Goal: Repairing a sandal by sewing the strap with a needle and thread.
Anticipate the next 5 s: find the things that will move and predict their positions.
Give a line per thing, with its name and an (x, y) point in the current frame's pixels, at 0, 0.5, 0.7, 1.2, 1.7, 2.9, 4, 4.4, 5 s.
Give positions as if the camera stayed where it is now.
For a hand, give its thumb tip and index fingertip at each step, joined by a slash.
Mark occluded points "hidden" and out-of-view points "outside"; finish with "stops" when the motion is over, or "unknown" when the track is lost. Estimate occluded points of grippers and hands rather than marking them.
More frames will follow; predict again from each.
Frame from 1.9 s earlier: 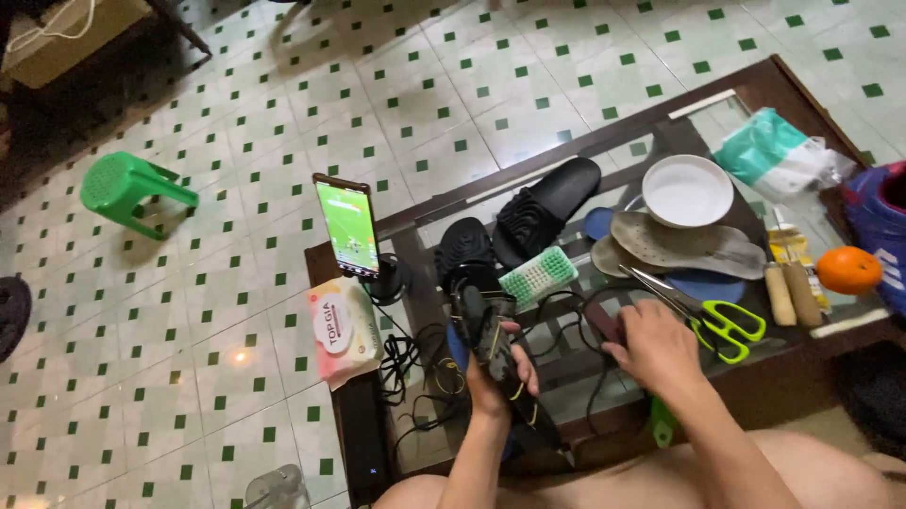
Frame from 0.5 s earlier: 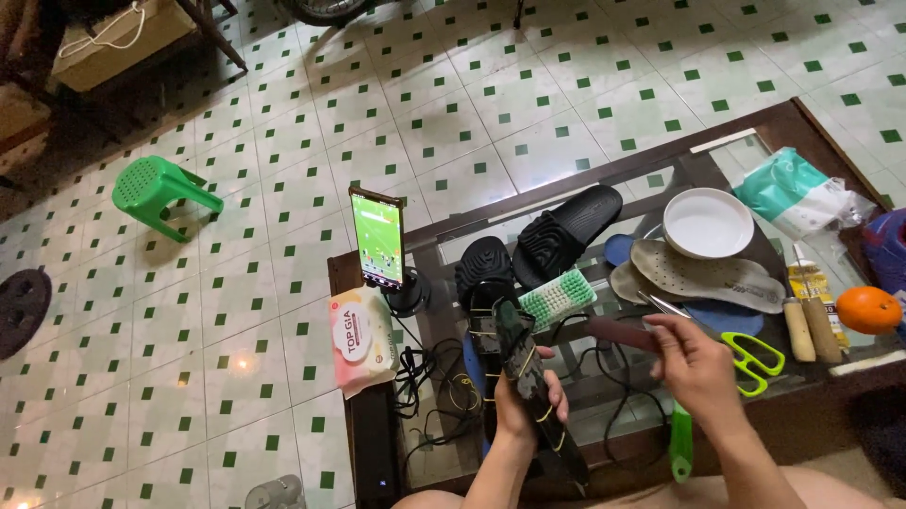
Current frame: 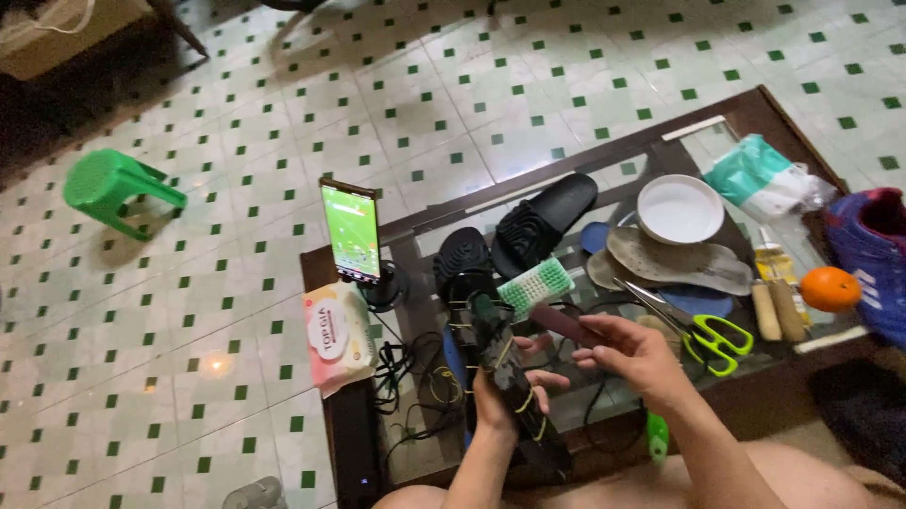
black camouflage-strap sandal wrapped in rubber bands: (515, 386) (513, 380) (518, 386) (512, 384) (520, 392) (545, 409) (540, 408) (536, 410) (530, 397)
reddish-brown sandpaper strip: (563, 325) (553, 340) (548, 341) (548, 339) (580, 323) (552, 374) (567, 370) (547, 389) (560, 373)
left hand: (491, 354)/(528, 340) (494, 356)/(537, 337) (498, 357)/(540, 335) (496, 357)/(534, 331) (498, 361)/(558, 343) (490, 346)/(543, 344) (497, 355)/(553, 353) (491, 357)/(543, 353) (482, 368)/(533, 353)
right hand: (596, 357)/(583, 322) (583, 372)/(566, 334) (571, 364)/(561, 345) (579, 349)/(570, 331) (589, 342)/(582, 332) (571, 388)/(553, 365) (571, 372)/(562, 366) (559, 384)/(548, 371) (549, 386)/(551, 369)

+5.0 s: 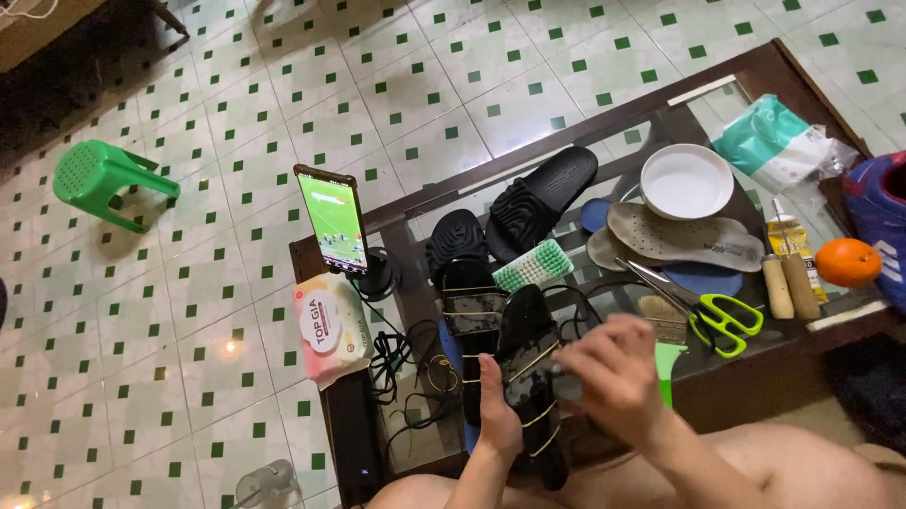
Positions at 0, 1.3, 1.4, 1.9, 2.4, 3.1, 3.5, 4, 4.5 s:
black camouflage-strap sandal wrapped in rubber bands: (532, 386) (537, 387) (538, 388) (552, 395) (545, 390) (549, 395) (596, 384) stops
reddish-brown sandpaper strip: (559, 365) (562, 354) (562, 384) (549, 373) (570, 346) (582, 371) (598, 370) (603, 362) (603, 359)
left hand: (480, 359)/(534, 341) (484, 356)/(541, 339) (481, 352)/(548, 337) (502, 355)/(551, 339) (493, 358)/(546, 336) (506, 341)/(520, 312) (397, 272)/(324, 261) (452, 316)/(435, 285) (435, 309)/(387, 273)
right hand: (549, 378)/(549, 362) (548, 376)/(560, 354) (556, 381)/(551, 373) (556, 376)/(549, 369) (572, 349)/(564, 346) (579, 356)/(573, 352) (595, 347)/(590, 344) (600, 342)/(596, 341) (603, 339)/(597, 332)

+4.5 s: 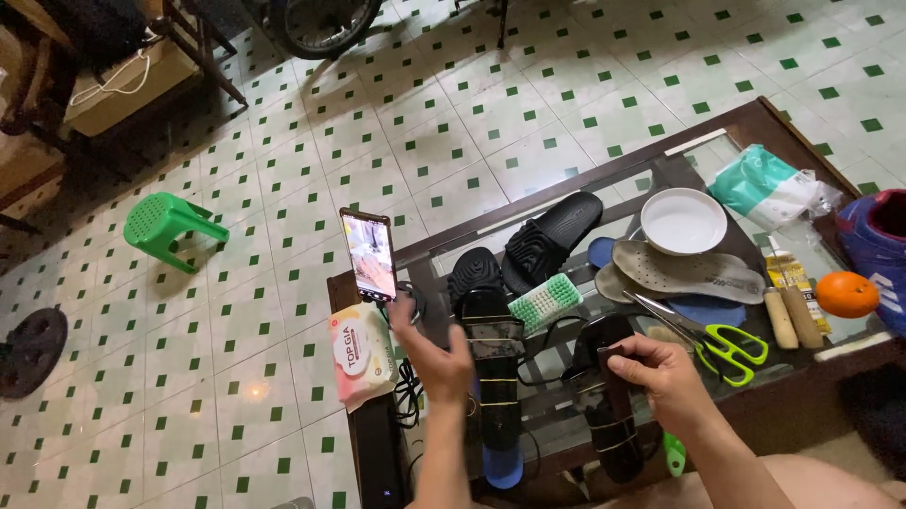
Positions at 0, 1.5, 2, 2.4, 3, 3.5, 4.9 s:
black camouflage-strap sandal wrapped in rubber bands: (607, 399) (607, 399) (594, 407) (578, 401) (580, 406) (604, 449) (647, 507)
reddish-brown sandpaper strip: (616, 385) (616, 385) (613, 386) (605, 368) (591, 367) (632, 386) (673, 372)
left hand: (456, 332)/(415, 298) (456, 335)/(463, 330) (564, 364)/(586, 336) (546, 348)/(610, 363) (528, 353)/(583, 361) (548, 391)/(623, 411) (568, 448)/(653, 477)
right hand: (615, 365)/(609, 359) (615, 363)/(610, 360) (622, 360)/(612, 357) (615, 342)/(602, 345) (608, 383)/(602, 359) (650, 384)/(637, 371) (673, 392)/(653, 363)

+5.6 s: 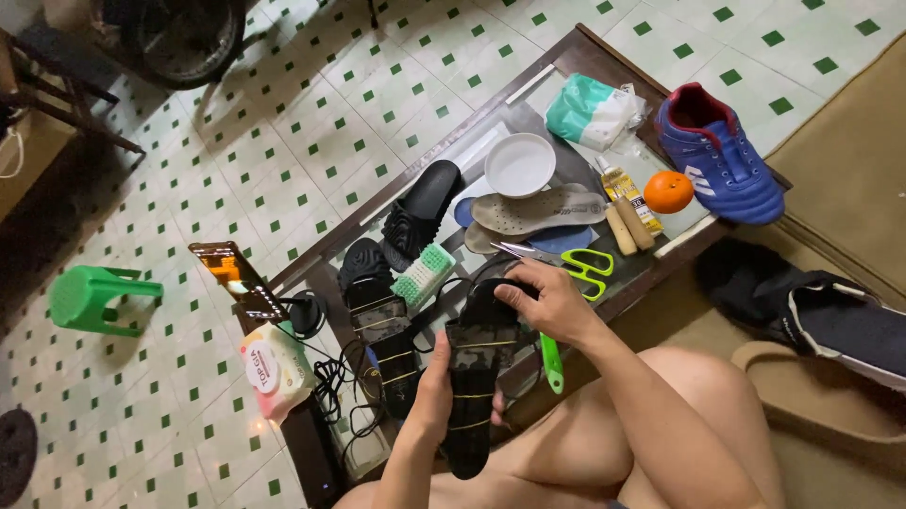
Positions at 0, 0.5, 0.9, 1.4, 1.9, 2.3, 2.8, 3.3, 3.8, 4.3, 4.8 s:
black camouflage-strap sandal wrapped in rubber bands: (476, 378) (472, 355) (463, 352) (463, 358) (463, 358) (463, 358) (464, 358) (468, 355) (471, 355) (470, 357) (464, 352)
reddish-brown sandpaper strip: (521, 290) (509, 275) (488, 256) (460, 283) (459, 289) (460, 277) (465, 280) (458, 290) (474, 273) (495, 256) (467, 282)
left hand: (438, 330)/(501, 354) (431, 316)/(496, 328) (413, 326)/(484, 333) (415, 336)/(484, 339) (415, 336)/(484, 334) (416, 336)/(486, 337) (417, 335)/(488, 338) (424, 332)/(489, 337) (426, 332)/(493, 339) (426, 334)/(492, 338) (421, 333)/(483, 336)
right hand: (499, 293)/(505, 289) (496, 288)/(492, 273) (501, 279)/(489, 249) (477, 289)/(465, 279) (476, 294)/(465, 286) (473, 284)/(466, 277) (480, 286)/(472, 277) (473, 292)/(466, 285) (493, 273)/(478, 270) (507, 270)/(486, 256) (483, 282)/(470, 276)

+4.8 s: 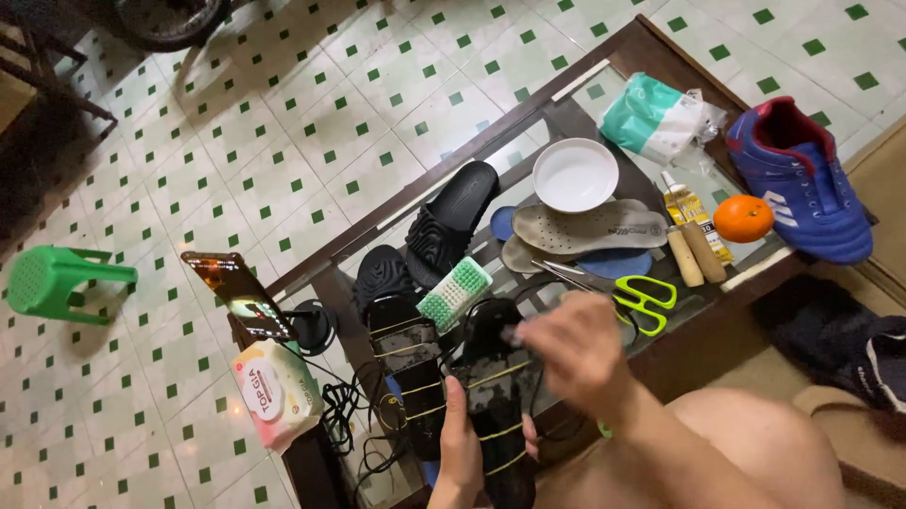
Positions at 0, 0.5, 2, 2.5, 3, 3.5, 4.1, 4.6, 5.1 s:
black camouflage-strap sandal wrapped in rubber bands: (498, 403) (491, 405) (491, 409) (484, 401) (486, 400) (489, 403) (498, 406) (501, 404) (512, 424)
reddish-brown sandpaper strip: (515, 335) (490, 372) (491, 367) (505, 331) (496, 387) (495, 376) (495, 371) (500, 334) (487, 386)
left hand: (448, 380)/(519, 382) (441, 391)/(495, 375) (446, 406)/(494, 375) (438, 410)/(509, 404) (441, 420)/(496, 389) (440, 423)/(495, 389) (450, 410)/(484, 380) (455, 400)/(513, 383) (468, 395)/(502, 377)
right hand: (534, 334)/(520, 330) (491, 385)/(482, 371) (484, 377)/(480, 371) (510, 336)/(500, 328) (491, 373)/(487, 371) (490, 362)/(489, 359) (476, 385)/(474, 382) (501, 342)/(496, 341) (492, 363)/(491, 361)

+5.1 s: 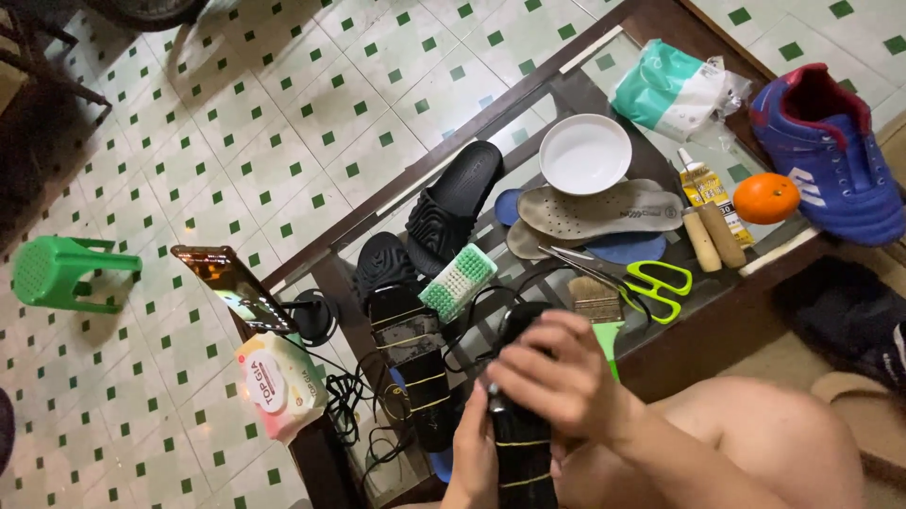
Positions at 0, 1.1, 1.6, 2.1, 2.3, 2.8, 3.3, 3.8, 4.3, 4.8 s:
black camouflage-strap sandal wrapped in rubber bands: (521, 417) (498, 395) (476, 386) (476, 385) (473, 389) (480, 387) (481, 418) (482, 451) (476, 465) (498, 498)
reddish-brown sandpaper strip: (494, 385) (497, 376) (507, 332) (497, 375) (509, 336) (512, 348) (525, 345) (524, 418) (624, 309) outside
left hand: (475, 388)/(510, 369) (454, 382)/(490, 353) (438, 391)/(468, 354) (426, 388)/(469, 365) (424, 390)/(489, 369) (425, 377)/(472, 355) (426, 398)/(488, 383) (432, 419)/(495, 411) (425, 439)/(482, 425) (479, 466)/(511, 435)
right hand: (499, 360)/(498, 359) (495, 362)/(497, 361) (509, 333)/(503, 335) (502, 362)/(498, 355) (510, 340)/(509, 333) (514, 344)/(509, 333) (537, 336)/(517, 331) (545, 417)/(527, 430) (625, 313)/(615, 301) outside

